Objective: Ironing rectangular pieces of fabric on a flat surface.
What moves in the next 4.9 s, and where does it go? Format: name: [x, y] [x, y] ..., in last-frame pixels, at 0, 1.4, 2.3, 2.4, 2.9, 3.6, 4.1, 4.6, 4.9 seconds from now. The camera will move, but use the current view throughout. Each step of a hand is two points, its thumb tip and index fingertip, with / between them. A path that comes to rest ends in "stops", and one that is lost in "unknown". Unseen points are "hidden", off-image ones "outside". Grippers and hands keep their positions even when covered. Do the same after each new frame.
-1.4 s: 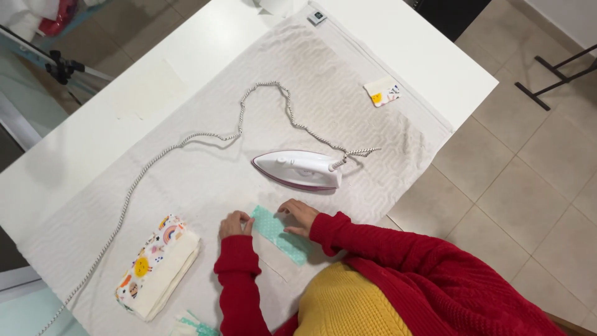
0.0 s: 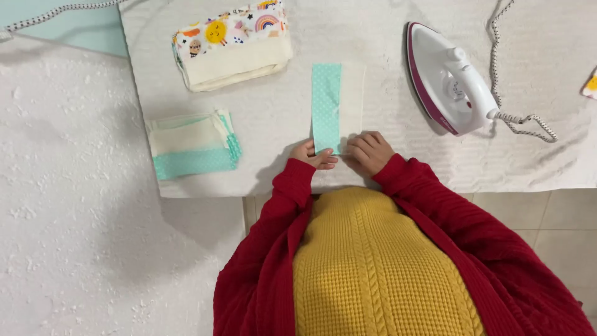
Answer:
white and maroon iron: [450, 81] [450, 81] [393, 138] [388, 147] [387, 146] [407, 151] [460, 103] [479, 102] [479, 102]
mint dotted and cream fabric piece: [339, 109] [337, 100] [341, 100] [342, 101] [343, 100] [337, 103] [328, 108] [329, 123] [333, 125]
left hand: [330, 149]/[329, 142] [323, 151]/[320, 144] [323, 144]/[322, 147] [323, 145]/[321, 147] [322, 143]/[320, 146] [317, 143]/[312, 149] [313, 131]/[307, 143] [318, 100]/[310, 71] [319, 93]/[314, 74]
right hand: [348, 158]/[348, 149] [352, 156]/[348, 133] [382, 153]/[402, 139] [374, 163]/[393, 146] [370, 162]/[389, 147] [390, 163]/[405, 148] [448, 100]/[466, 99] [414, 86]/[426, 71] [364, 93]/[371, 71]

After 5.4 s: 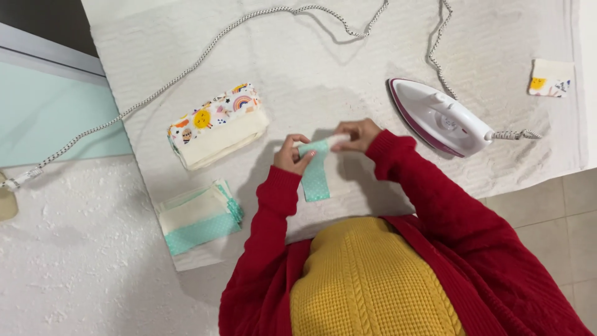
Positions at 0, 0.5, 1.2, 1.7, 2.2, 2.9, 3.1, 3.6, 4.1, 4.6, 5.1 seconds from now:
mint dotted and cream fabric piece: [326, 168] [338, 182] [344, 149] [339, 149] [340, 158] [346, 168] stops
left hand: [313, 152]/[305, 143] [321, 153]/[322, 141] [319, 124]/[316, 117] [332, 167]/[320, 158] [336, 197]/[323, 186] [331, 141]/[325, 128] [334, 141]/[328, 128] [333, 137]/[331, 134] [322, 142]/[326, 136] [330, 161]/[336, 140] [332, 161]/[337, 141]
right hand: [335, 149]/[335, 145] [340, 148]/[339, 140] [349, 117]/[351, 107] [359, 158]/[368, 143] [369, 190]/[378, 179] [350, 136]/[353, 127] [352, 138]/[353, 132] [342, 137]/[343, 130] [344, 135]/[344, 133] [346, 133]/[342, 131] [354, 131]/[350, 130]

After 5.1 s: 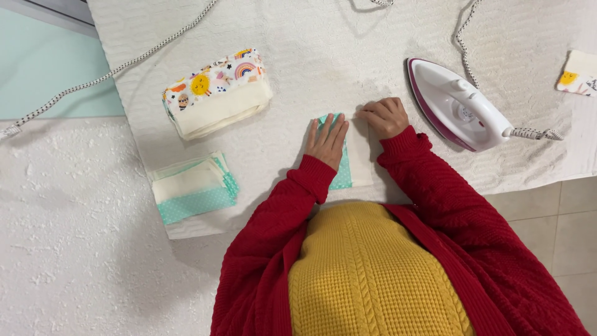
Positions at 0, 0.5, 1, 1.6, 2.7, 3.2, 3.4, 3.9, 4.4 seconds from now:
white and maroon iron: [458, 106] [458, 106] [458, 106] [458, 106] [458, 106] [458, 106] [458, 106] [420, 124] [405, 121]
left hand: [336, 143]/[344, 122] [348, 147]/[351, 123] [351, 150]/[351, 122] [352, 148]/[350, 118] [340, 121]/[345, 116] [336, 124]/[357, 109] [336, 125]/[358, 109] [337, 124]/[361, 109] [330, 125]/[344, 112]
right hand: [365, 113]/[361, 111] [365, 111]/[362, 110] [365, 113]/[362, 111] [366, 112]/[362, 111] [370, 115]/[366, 111] [376, 114]/[370, 110] [426, 84]/[426, 80] [407, 118]/[429, 109] [391, 122]/[413, 106]

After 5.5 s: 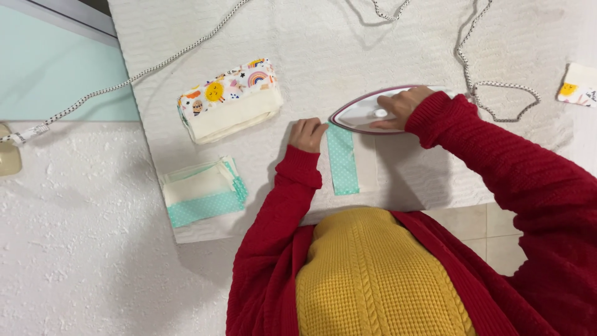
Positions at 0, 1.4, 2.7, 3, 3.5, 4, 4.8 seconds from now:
white and maroon iron: [387, 111] [357, 111] [357, 108] [353, 106] [361, 108] [408, 105] [360, 107]
left hand: [320, 131]/[326, 126] [283, 158]/[289, 163] [282, 157]/[288, 162] [281, 154]/[282, 159] stops
right hand: [372, 128]/[387, 107] [335, 129]/[350, 111] [334, 127]/[349, 108] [330, 122]/[341, 101] [343, 117]/[360, 98] [391, 108]/[409, 88] [345, 119]/[361, 100]

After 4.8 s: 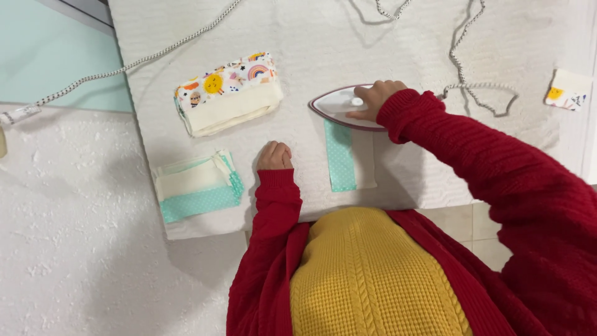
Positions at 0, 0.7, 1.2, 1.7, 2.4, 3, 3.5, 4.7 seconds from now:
white and maroon iron: [366, 107] [429, 117] [406, 132] [406, 132] [406, 132] [406, 132] [406, 132] [359, 145]
mint dotted and cream fabric piece: [351, 153] [349, 153] [329, 153] [239, 181] [181, 192] stops
sun and rainbow print fabric piece: [229, 93] [229, 93] [229, 93] [229, 93] [229, 93] [215, 99] [276, 122] [329, 143]
left hand: [283, 150]/[285, 156] [348, 117]/[344, 113] [329, 116]/[324, 115] [184, 193]/[172, 191] [260, 119]/[258, 102] [234, 97]/[234, 94] [310, 142]/[308, 137] [303, 130]/[297, 132]
right hand: [349, 119]/[364, 102] [409, 117]/[439, 105] [360, 148]/[368, 133] [264, 179]/[261, 161] [353, 126]/[353, 116] [358, 128]/[357, 113] [361, 120]/[360, 106] [350, 147]/[370, 140]

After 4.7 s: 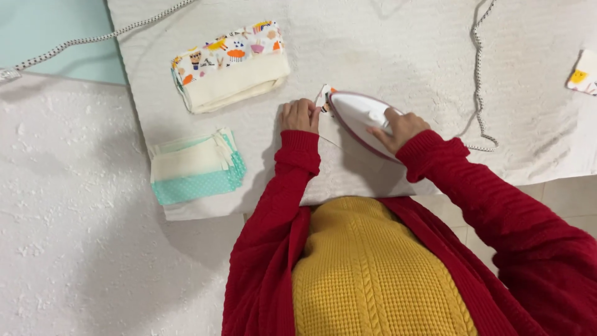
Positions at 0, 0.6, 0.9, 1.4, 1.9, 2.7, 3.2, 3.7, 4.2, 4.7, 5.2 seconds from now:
white and maroon iron: [378, 128] [366, 123] [356, 125] [398, 139] [454, 109] [458, 115] stops
sun and rainbow print fabric piece: [346, 125] [342, 126] [342, 126] [346, 126] [358, 133] [353, 111] [351, 141] [353, 139] [353, 137] [356, 141] [356, 141]
left hand: [317, 109]/[311, 111] [293, 112]/[292, 103] [287, 112]/[289, 104] [324, 110]/[311, 106] [326, 110]/[316, 97] [364, 153]/[370, 148] [334, 117]/[336, 109] [340, 105]/[338, 98] [340, 99]/[340, 94] [339, 113]/[341, 109] [335, 112]/[337, 108]
right hand: [368, 130]/[388, 122] [355, 127]/[377, 122] [347, 129]/[367, 125] [390, 143]/[409, 141] [450, 101]/[478, 82] [373, 116]/[370, 111] [380, 105]/[375, 100] [361, 108]/[359, 89] [365, 95]/[366, 91] [370, 108]/[371, 104] [372, 107]/[373, 103]

